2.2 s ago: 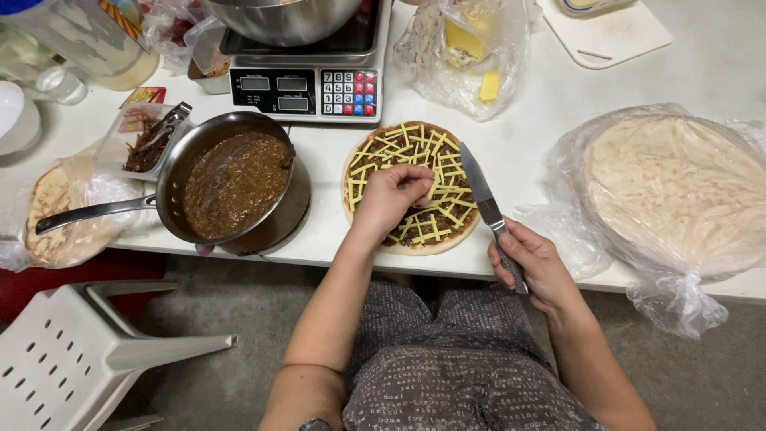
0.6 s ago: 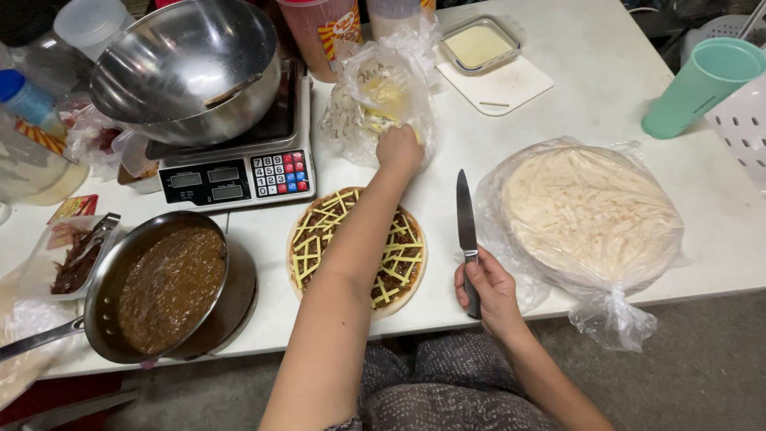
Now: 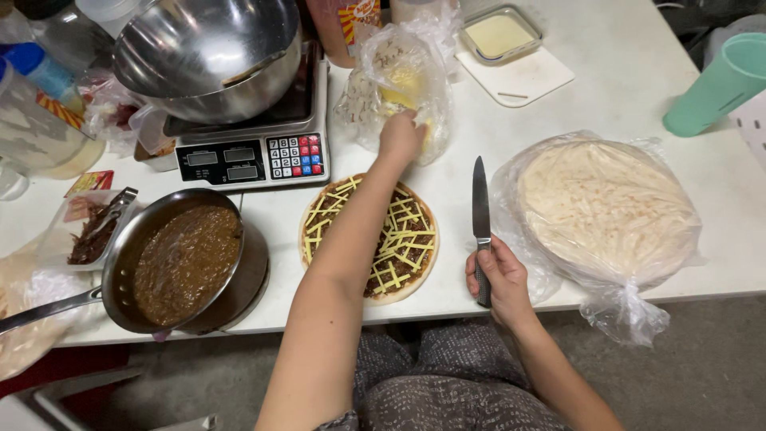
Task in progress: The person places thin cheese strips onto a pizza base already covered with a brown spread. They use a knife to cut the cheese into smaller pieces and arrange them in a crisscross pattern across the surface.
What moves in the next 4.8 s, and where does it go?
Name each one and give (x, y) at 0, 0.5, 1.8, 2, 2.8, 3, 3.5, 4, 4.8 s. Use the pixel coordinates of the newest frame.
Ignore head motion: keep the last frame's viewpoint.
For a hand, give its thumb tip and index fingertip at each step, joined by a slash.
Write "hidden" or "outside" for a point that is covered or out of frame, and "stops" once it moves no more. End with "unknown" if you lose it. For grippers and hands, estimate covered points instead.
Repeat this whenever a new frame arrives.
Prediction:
knife with dark handle: (482, 231) (463, 226) (449, 171) (447, 164) (436, 152) (436, 153) (443, 151) (415, 182) (400, 291)
small yellow cheese block: hidden (410, 121) (404, 127) (404, 126) (404, 116) (405, 116) (407, 128) (417, 136) (417, 136)
thin yellow cheese slice: hidden hidden hidden hidden hidden hidden (422, 109) (393, 162) (346, 250)
left hand: (426, 125)/(417, 109) (404, 115)/(410, 106) (410, 114)/(406, 99) (413, 114)/(409, 102) (413, 111)/(412, 97) (414, 112)/(413, 99) (417, 98)/(404, 88) (361, 161)/(364, 151) (346, 259)/(349, 241)
right hand: (483, 254)/(478, 231) (467, 243)/(461, 221) (452, 163)/(438, 168) (445, 168)/(444, 152) (440, 176)/(439, 148) (440, 176)/(439, 149) (444, 170)/(447, 141) (426, 207)/(421, 176) (418, 308)/(400, 285)

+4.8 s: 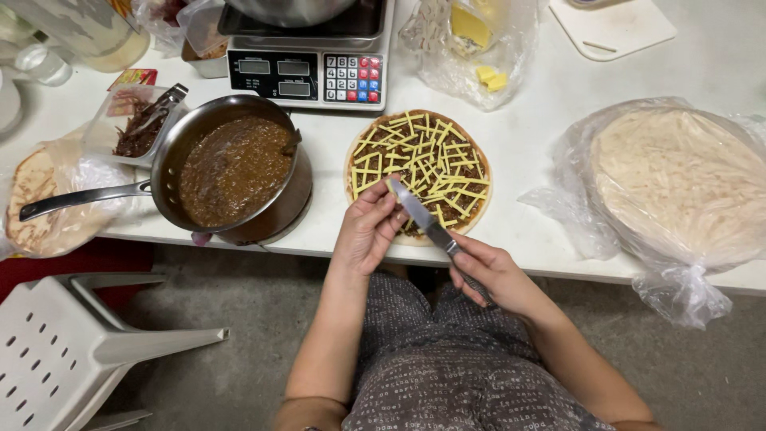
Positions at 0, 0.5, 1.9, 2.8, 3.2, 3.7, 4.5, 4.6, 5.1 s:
knife with dark handle: (440, 237) (445, 225) (506, 216) (497, 203) (460, 205) (461, 207) (455, 204) (453, 215) (476, 215)
thin yellow cheese slice: (391, 187) (404, 188) (450, 169) (426, 155) (423, 161) (424, 161) (414, 162) (412, 164) (421, 164)
left hand: (391, 196)/(396, 179) (401, 193)/(405, 175) (452, 180)/(456, 167) (423, 153)/(429, 141) (422, 166)/(426, 152) (427, 170)/(428, 154) (419, 170)/(420, 155) (417, 175)/(418, 159) (422, 171)/(426, 158)
right hand: (458, 256)/(441, 232) (455, 256)/(451, 220) (516, 240)/(501, 218) (501, 236)/(500, 206) (468, 237)/(469, 202) (468, 241)/(470, 205) (461, 238)/(462, 208) (464, 239)/(462, 205) (492, 239)/(475, 220)

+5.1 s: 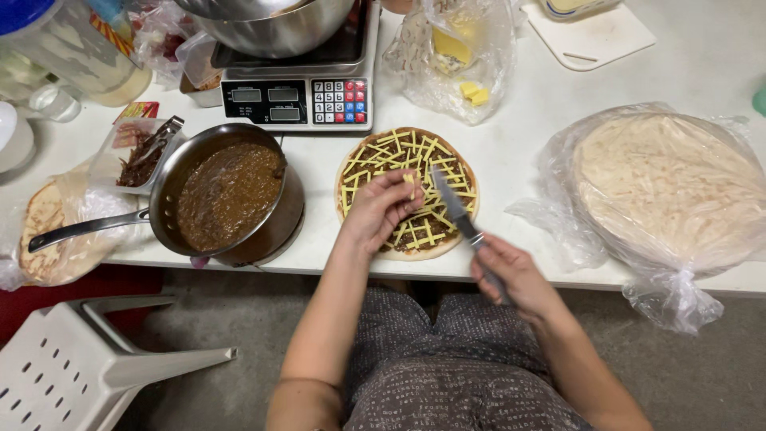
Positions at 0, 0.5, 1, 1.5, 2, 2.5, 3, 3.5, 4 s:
knife with dark handle: (467, 227) (518, 203) (516, 205) (451, 209) (449, 211) (450, 214) (487, 208) (486, 209) (459, 208)
thin yellow cheese slice: (409, 180) (434, 146) (426, 157) (416, 169) (414, 167) (414, 174) hidden hidden hidden
left hand: (411, 187)/(415, 174) (436, 149)/(436, 143) (419, 149)/(419, 137) (412, 171)/(414, 158) (414, 175)/(416, 161) (414, 179)/(417, 170) (408, 128)/(409, 120) (406, 123)/(417, 116) (413, 152)/(426, 137)
right hand: (483, 250)/(467, 232) (521, 223)/(514, 200) (518, 225)/(514, 202) (460, 241)/(461, 207) (460, 245)/(459, 212) (461, 245)/(459, 215) (488, 233)/(490, 204) (485, 234)/(487, 205) (472, 228)/(454, 204)

